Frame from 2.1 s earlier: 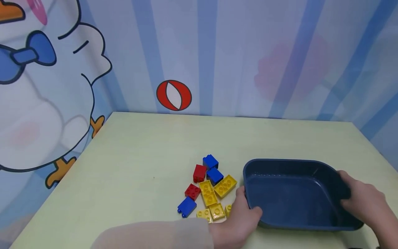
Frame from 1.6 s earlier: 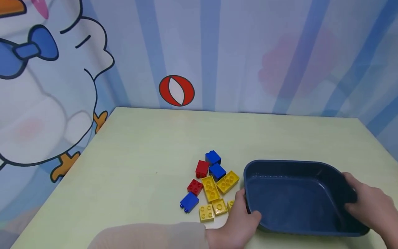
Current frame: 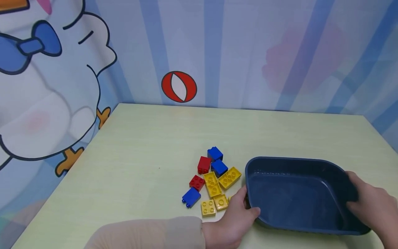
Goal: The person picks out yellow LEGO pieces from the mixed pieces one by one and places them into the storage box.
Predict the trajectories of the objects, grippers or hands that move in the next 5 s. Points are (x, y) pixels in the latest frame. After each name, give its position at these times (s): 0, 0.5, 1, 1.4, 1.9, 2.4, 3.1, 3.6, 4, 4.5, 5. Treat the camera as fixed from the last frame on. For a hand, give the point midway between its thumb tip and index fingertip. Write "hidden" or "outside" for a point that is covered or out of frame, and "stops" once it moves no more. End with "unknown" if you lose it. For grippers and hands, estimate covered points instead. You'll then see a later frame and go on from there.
tall yellow square brick: (235, 202) (235, 202) (235, 202) (237, 202) (239, 204) (239, 206) (238, 212) (242, 210) (257, 189) (268, 186) (270, 197)
left hand: (252, 189) (253, 186) (239, 186) (237, 195) (239, 198) (239, 200) (239, 207) (242, 206) (256, 186) (266, 183) (267, 194)

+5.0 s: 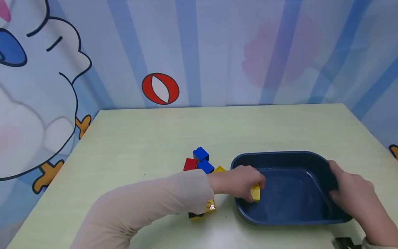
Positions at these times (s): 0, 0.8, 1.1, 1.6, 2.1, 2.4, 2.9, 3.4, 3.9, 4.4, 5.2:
tall yellow square brick: (255, 193) (256, 207) stops
yellow square studded brick: (196, 216) (196, 216) (196, 216) (196, 216) (196, 216) (196, 216) (196, 216) (197, 212) (198, 213) (203, 208) (232, 181)
left hand: (253, 190) (252, 203) (253, 205) (257, 196) (245, 178) (229, 174) (212, 197) (203, 210) (202, 211) (207, 207) (233, 183)

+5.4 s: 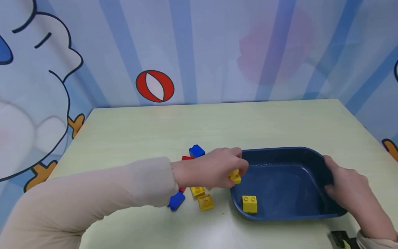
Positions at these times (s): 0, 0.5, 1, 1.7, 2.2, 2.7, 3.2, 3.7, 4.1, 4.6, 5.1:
yellow square studded brick: (234, 177) (245, 176) (247, 179) (248, 185) (249, 187) (248, 188) (247, 188) (244, 187) stops
left hand: (235, 179) (244, 177) (247, 180) (246, 185) (247, 187) (246, 189) (245, 189) (247, 186) (243, 178) (217, 174) (206, 202)

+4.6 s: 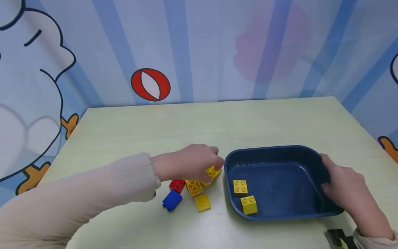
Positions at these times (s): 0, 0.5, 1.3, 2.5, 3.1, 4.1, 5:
flat yellow square piece: (203, 203) (203, 203) (204, 206) (208, 192) (215, 186) (240, 185) (267, 190)
left hand: (214, 174) (203, 202) (207, 206) (208, 194) (214, 188) (237, 187) (262, 190)

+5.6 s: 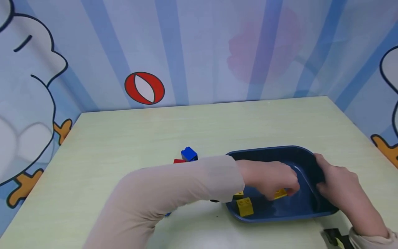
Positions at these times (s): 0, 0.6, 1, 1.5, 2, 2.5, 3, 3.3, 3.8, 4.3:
flat yellow square piece: (280, 193) (287, 194) (288, 201) (287, 210) (289, 213) (287, 212) (287, 211) stops
left hand: (274, 193) (282, 194) (282, 199) (280, 205) (281, 208) (281, 205) (284, 206) (277, 199) (249, 183) (217, 168)

